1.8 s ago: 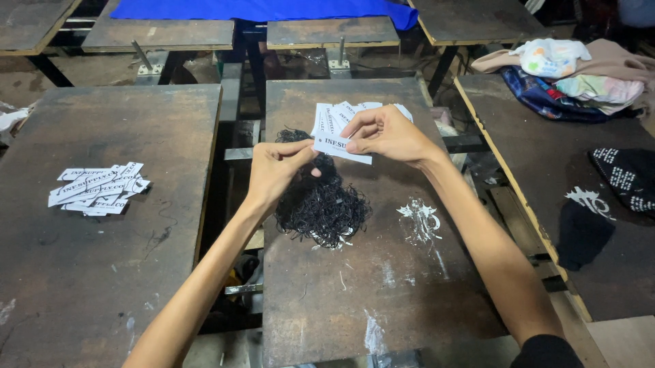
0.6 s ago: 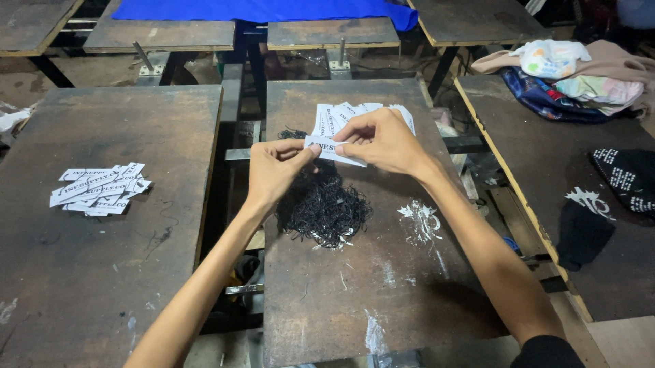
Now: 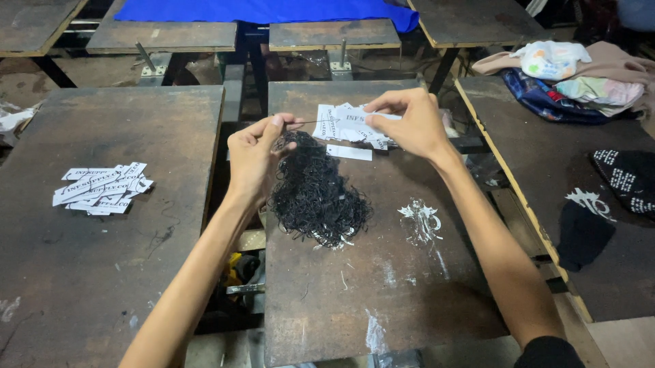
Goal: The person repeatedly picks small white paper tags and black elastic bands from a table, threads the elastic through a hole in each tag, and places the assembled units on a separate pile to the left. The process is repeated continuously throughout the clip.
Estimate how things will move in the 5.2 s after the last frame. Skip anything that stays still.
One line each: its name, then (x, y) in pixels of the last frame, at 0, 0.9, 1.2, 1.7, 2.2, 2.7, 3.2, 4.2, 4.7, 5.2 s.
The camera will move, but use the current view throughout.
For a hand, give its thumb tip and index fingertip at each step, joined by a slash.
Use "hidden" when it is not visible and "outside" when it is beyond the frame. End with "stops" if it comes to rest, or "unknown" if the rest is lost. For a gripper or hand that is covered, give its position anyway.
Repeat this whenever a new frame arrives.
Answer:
white printed paper tag: (364, 120) (365, 103) (375, 94) (357, 110) (361, 105) (383, 92) (380, 87) (343, 153) (338, 116) (334, 174)
black elastic string: (310, 122) (313, 111) (329, 116) (329, 122) (333, 123) (325, 110) (337, 115) (317, 142) (329, 123) (320, 180)
left hand: (282, 117)/(294, 114) (285, 119)/(299, 119) (307, 138)/(317, 149) (320, 142)/(331, 152) (322, 140)/(334, 147) (286, 119)/(301, 120) (306, 143)/(313, 150) (299, 127)/(311, 127) (314, 138)/(319, 131) (309, 133)/(314, 128)
right hand: (373, 120)/(366, 109) (370, 103)/(372, 90) (379, 93)/(381, 80) (361, 110)/(362, 96) (367, 105)/(370, 91) (386, 91)/(388, 78) (387, 86)/(387, 75) (346, 153)/(340, 148) (348, 113)/(349, 101) (333, 175)/(328, 166)

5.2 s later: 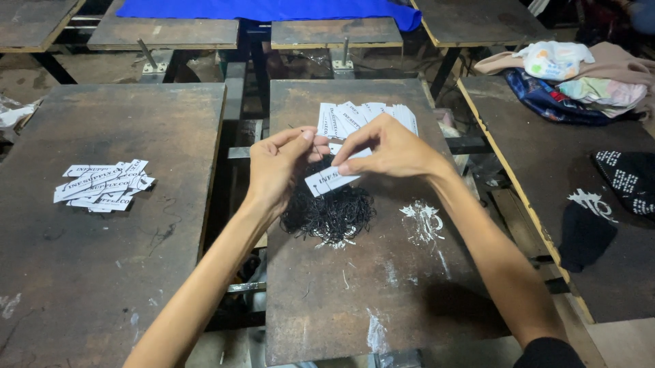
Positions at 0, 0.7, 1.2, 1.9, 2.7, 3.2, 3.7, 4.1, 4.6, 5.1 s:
white printed paper tag: (337, 174) (336, 125) (325, 120) (327, 134) (141, 144) (103, 197) stops
black elastic string: (322, 179) (321, 127) (321, 123) (313, 134) (101, 133) hidden hidden hidden hidden hidden
black elastic string: hidden hidden hidden hidden hidden hidden (337, 166) (342, 151) (344, 146) (347, 148)
left hand: (312, 132)/(316, 127) (323, 151)/(328, 144) (327, 141)/(325, 133) (319, 144)/(321, 134) (108, 128)/(105, 135) (77, 181)/(76, 193) unknown
right hand: (336, 175)/(331, 166) (348, 123)/(346, 110) (332, 125)/(338, 113) (330, 137)/(332, 123) (351, 133)/(349, 137) (342, 157)/(339, 159) (335, 163)/(333, 165) (344, 138)/(341, 136) (347, 129)/(341, 125) (347, 132)/(343, 123)

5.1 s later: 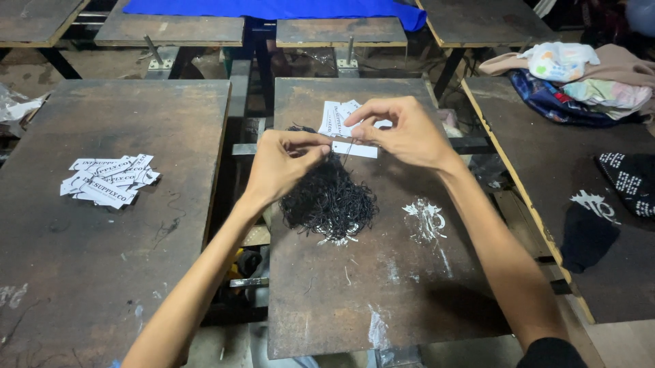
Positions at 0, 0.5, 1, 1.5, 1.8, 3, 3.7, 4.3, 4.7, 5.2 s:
white printed paper tag: (355, 149) (355, 149) (355, 149) (355, 149) (355, 149) (353, 150) (353, 148) (335, 138) stops
black elastic string: (350, 146) (351, 143) (352, 143) (347, 133) (335, 137) (302, 131) (308, 134) (321, 146) (317, 143) (314, 140)
left hand: (328, 150)/(333, 139) (339, 166)/(344, 151) (332, 179)/(336, 168) (334, 155)/(339, 146) (333, 135)/(334, 129) (305, 131)/(299, 117) (307, 137)/(305, 122) (319, 147)/(300, 110) (315, 145)/(305, 114) (313, 144)/(312, 127)
right hand: (350, 131)/(346, 122) (361, 110)/(358, 104) (371, 97)/(369, 93) (360, 108)/(357, 102) (336, 134)/(335, 121) (348, 148)/(342, 136) (360, 153)/(361, 145) (345, 145)/(343, 140) (344, 145)/(341, 142) (344, 147)/(338, 146)

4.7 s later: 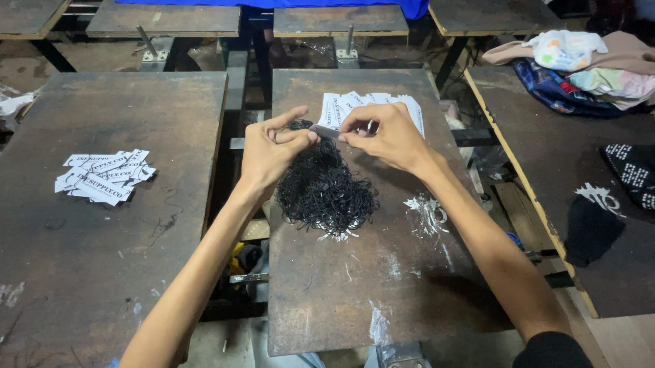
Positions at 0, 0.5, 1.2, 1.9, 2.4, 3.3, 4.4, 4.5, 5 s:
white printed paper tag: (332, 133) (331, 131) (337, 138) (342, 141) (334, 136) (325, 116) (329, 110) (318, 107) (197, 122)
black elastic string: (315, 135) (313, 131) (321, 135) (333, 128) (357, 97) (341, 101) (316, 108) (300, 110) (179, 113)
left hand: (313, 136)/(303, 105) (312, 136)/(310, 118) (316, 143)/(317, 122) (325, 148)/(324, 121) (310, 142)/(313, 120) (296, 129)/(292, 107) (299, 127)/(292, 104) (295, 126)/(287, 104) (178, 102)/(173, 88)
right hand: (344, 137)/(340, 134) (343, 139)/(337, 137) (333, 141)/(330, 139) (344, 123)/(346, 123) (408, 67)/(408, 70) (398, 90)/(397, 90) (356, 134)/(355, 127) (344, 139)/(342, 134) (335, 138)/(333, 139)

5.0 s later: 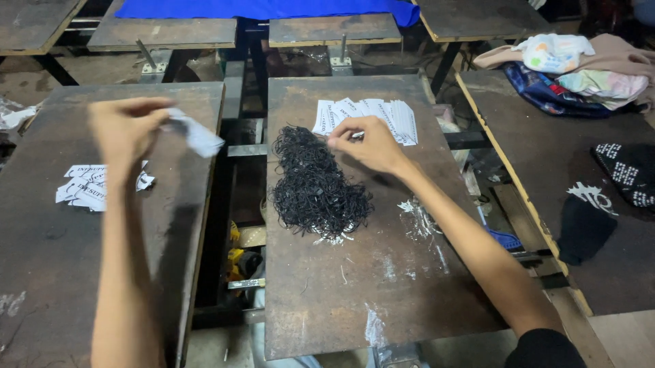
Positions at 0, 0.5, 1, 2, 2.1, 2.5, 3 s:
white printed paper tag: (191, 131) (97, 194) stops
black elastic string: hidden hidden hidden (353, 185) (355, 180) (354, 153) (363, 143)
left hand: (176, 112)/(170, 99) (79, 163)/(76, 154) (154, 111)/(159, 112) (315, 166)/(320, 157) (309, 157)/(315, 149) (329, 163)/(328, 145) (343, 168)/(343, 164)
right hand: (329, 144)/(327, 144) (378, 107)/(378, 110) (374, 110)/(373, 110) (356, 185)/(350, 183) (357, 172)/(353, 171) (350, 122)/(350, 120) (363, 102)/(362, 104)

